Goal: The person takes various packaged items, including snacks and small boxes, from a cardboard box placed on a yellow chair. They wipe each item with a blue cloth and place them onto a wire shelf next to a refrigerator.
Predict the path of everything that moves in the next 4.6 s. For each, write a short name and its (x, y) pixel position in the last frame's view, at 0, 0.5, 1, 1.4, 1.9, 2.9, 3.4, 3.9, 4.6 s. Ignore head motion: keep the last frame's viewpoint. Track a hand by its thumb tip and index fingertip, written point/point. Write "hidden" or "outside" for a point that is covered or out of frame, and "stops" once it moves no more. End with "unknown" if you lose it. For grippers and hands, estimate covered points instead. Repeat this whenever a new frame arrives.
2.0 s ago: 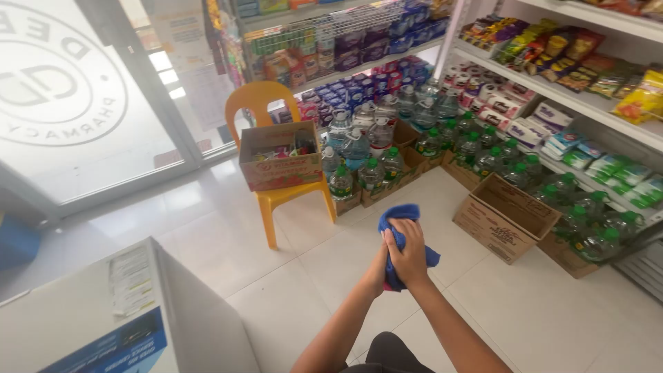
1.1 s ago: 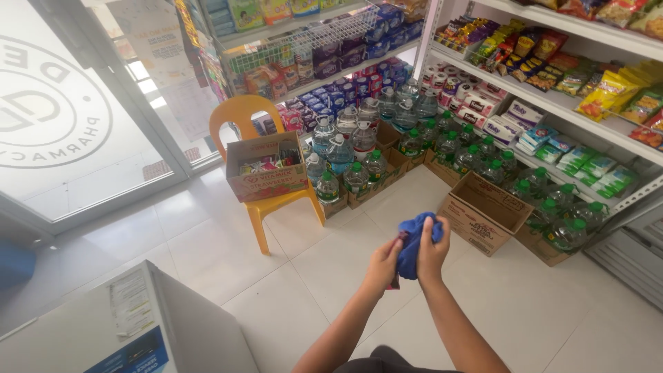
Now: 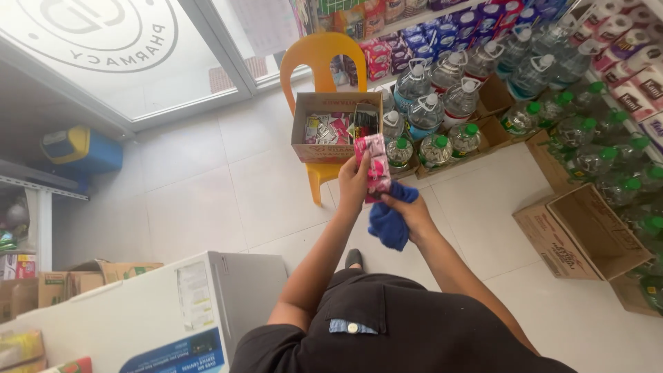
blue cloth: (391, 220) (426, 113) (455, 26) outside outside (401, 49) (360, 71) (363, 79) (374, 98)
pink and silver sachet pack: (373, 167) (395, 54) outside outside outside hidden hidden hidden hidden
left hand: (369, 152)/(371, 168) (392, 61)/(388, 54) outside outside outside (340, 121)/(341, 117) (337, 141)/(334, 140) (337, 146)/(331, 141) (336, 126)/(332, 134)
right hand: (379, 202)/(386, 189) (422, 89)/(428, 90) (457, 7)/(456, 7) outside outside (403, 29)/(408, 33) (355, 65)/(360, 59) (359, 71)/(367, 67) (371, 88)/(380, 84)

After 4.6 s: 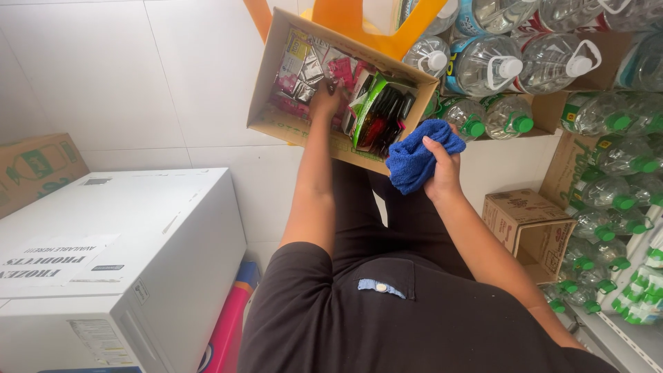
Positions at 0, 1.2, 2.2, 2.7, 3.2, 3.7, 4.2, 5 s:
blue cloth: (418, 155) (415, 161) (390, 160) (412, 184) (440, 197) (443, 239) (454, 231) (661, 314)
pink shampoo sachet pack: hidden (309, 91) (367, 132) (399, 134) (411, 201) (443, 184) (483, 175) (639, 187)
left hand: (342, 82)/(331, 84) (334, 100)/(327, 94) (384, 149)/(379, 123) (401, 139)/(434, 152) (408, 198)/(413, 173) (448, 199)/(422, 105) (478, 175)/(460, 116) (644, 188)/(620, 161)
right hand: (423, 136)/(444, 120) (420, 141)/(435, 127) (383, 147)/(393, 118) (408, 194)/(399, 145) (507, 186)/(461, 128) (455, 263)/(469, 167) (489, 205)/(488, 166) outside

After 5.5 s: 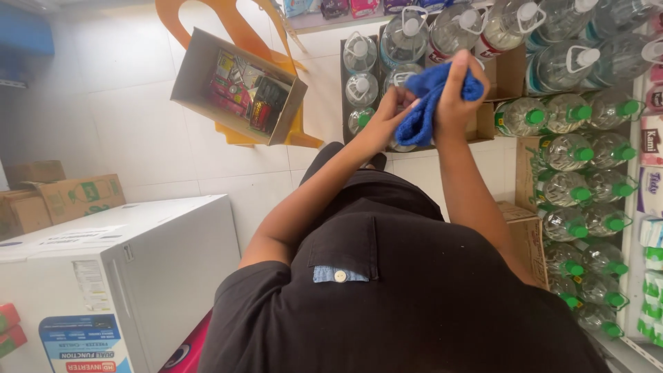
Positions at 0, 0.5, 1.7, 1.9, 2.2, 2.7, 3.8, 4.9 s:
blue cloth: (430, 100) (453, 68) outside outside outside outside (314, 119) (198, 115)
pink shampoo sachet pack: (373, 49) (420, 48) outside outside outside outside hidden hidden
left hand: (416, 105)/(415, 102) (409, 60)/(411, 57) outside outside outside outside (317, 133)/(307, 111) (213, 158)/(202, 142)
right hand: (462, 57)/(444, 74) (479, 58)/(473, 31) outside outside outside outside (319, 130)/(326, 86) (200, 117)/(200, 90)

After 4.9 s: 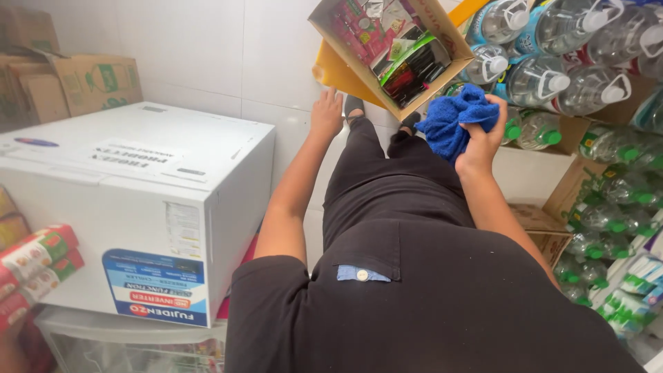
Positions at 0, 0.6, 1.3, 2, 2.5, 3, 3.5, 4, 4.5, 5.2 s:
blue cloth: (454, 122) (472, 118) (481, 133) (497, 144) (462, 142) (483, 154) (484, 156) (481, 163) (475, 158) (386, 213)
open cardboard box of sachets: (392, 44) (393, 52) (390, 77) (401, 82) stops
green display box of packets: (414, 70) (414, 70) (414, 70) (409, 86) (447, 103) (477, 110) (476, 114) (468, 121) (461, 117) (345, 191)
small box of black and silver packets: (395, 54) (395, 54) (395, 54) (395, 54) (395, 54) (395, 54) (395, 54) (408, 86) (394, 82) (295, 196)
left hand: (342, 120)/(338, 98) (367, 100)/(366, 96) (402, 112)/(383, 104) (382, 110)/(378, 98) (412, 135)/(415, 117) (422, 96)/(417, 91) (434, 99)/(437, 98) (394, 104)/(380, 96) (374, 107)/(371, 99) (282, 244)/(275, 231)
right hand: (453, 125)/(481, 98) (471, 118)/(503, 97) (482, 134)/(511, 118) (514, 110)/(503, 127) (451, 111)/(447, 112) (484, 122)/(476, 125) (487, 126)/(478, 129) (481, 132)/(474, 136) (471, 125)/(465, 133) (356, 209)/(367, 194)

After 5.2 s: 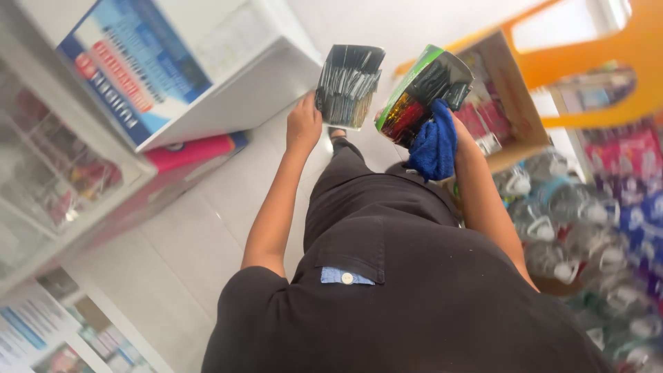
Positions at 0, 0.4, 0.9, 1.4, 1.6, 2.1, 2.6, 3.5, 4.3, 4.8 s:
blue cloth: (435, 144) (308, 161) (272, 151) (258, 146) (257, 170) (409, 329) (514, 366) (623, 116) (607, 137) (613, 144)
green display box of packets: (423, 95) (314, 112) (291, 110) (283, 110) (291, 1) stops
small box of black and silver packets: (349, 86) (232, 119) (244, 117) (242, 112) (225, 117) (264, 34) stops
strip of pink sachets: hidden hidden hidden hidden hidden hidden (488, 244) (488, 244) (532, 79) (536, 59)
left hand: (313, 110)/(315, 94) (181, 162)/(181, 146) (185, 151)/(187, 138) (187, 141)/(180, 131) (176, 151)/(148, 130) (381, 336)/(398, 300) (452, 281)/(464, 263) (491, 81)/(489, 79) (498, 79)/(505, 73) (508, 63)/(521, 48)
right hand: (422, 115)/(425, 122) (282, 130)/(302, 133) (239, 117)/(275, 117) (231, 115)/(254, 106) (236, 132)/(263, 118) (442, 339)/(432, 334) outside (623, 126)/(640, 112) (613, 145)/(624, 137) (618, 153)/(632, 144)

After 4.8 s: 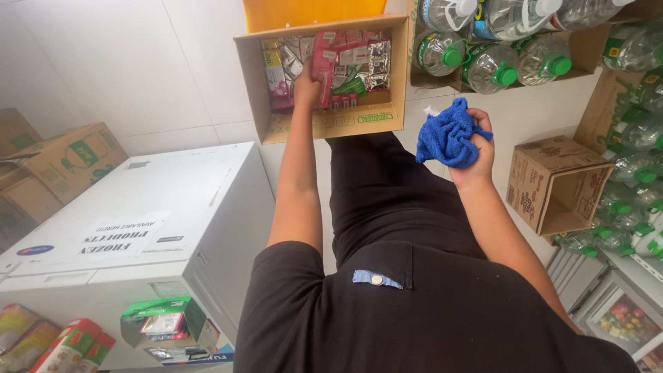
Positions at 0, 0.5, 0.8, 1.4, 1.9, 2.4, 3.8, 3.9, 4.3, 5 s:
blue cloth: (450, 135) (446, 125) (440, 126) (440, 125) (350, 182) (350, 166) (631, 61) (602, 65) (625, 121) (573, 101)
strip of pink sachets: (324, 67) (293, 63) (295, 69) stops
green sachet pack: (350, 86) (350, 86) (355, 80) (347, 80) (347, 100) hidden outside outside outside outside
left hand: (316, 81)/(310, 55) (296, 86)/(284, 62) (352, 90)/(353, 89) (336, 67)/(333, 56) (321, 105)/(351, 118) (323, 120)/(370, 101) (616, 121)/outside (623, 108)/outside (644, 128)/(595, 107) outside
right hand: (465, 138)/(469, 113) (461, 127)/(465, 103) (455, 130)/(456, 105) (455, 128)/(458, 102) (355, 190)/(333, 173) (355, 168)/(356, 152) (658, 49)/outside (637, 67)/outside (661, 74)/outside (625, 68)/(601, 58)

